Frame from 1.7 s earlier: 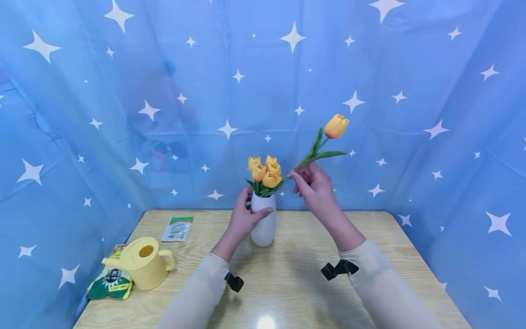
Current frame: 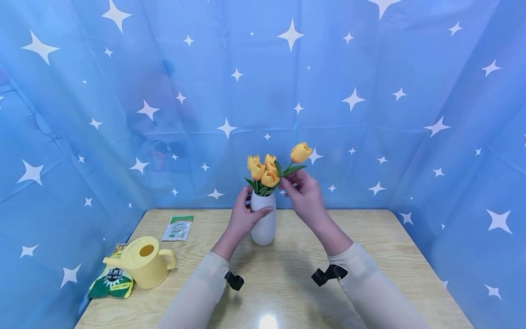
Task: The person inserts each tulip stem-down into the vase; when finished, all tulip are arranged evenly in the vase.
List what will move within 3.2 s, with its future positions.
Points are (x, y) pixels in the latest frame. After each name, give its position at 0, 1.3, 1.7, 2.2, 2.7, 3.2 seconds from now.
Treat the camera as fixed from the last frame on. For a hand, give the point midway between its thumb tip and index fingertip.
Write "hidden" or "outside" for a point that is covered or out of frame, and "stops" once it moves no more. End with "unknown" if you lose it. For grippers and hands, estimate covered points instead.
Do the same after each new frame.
yellow tulip with green stem: (293, 163) (286, 172) (283, 172) stops
right hand: (287, 179) (282, 181) (280, 183) (279, 185) stops

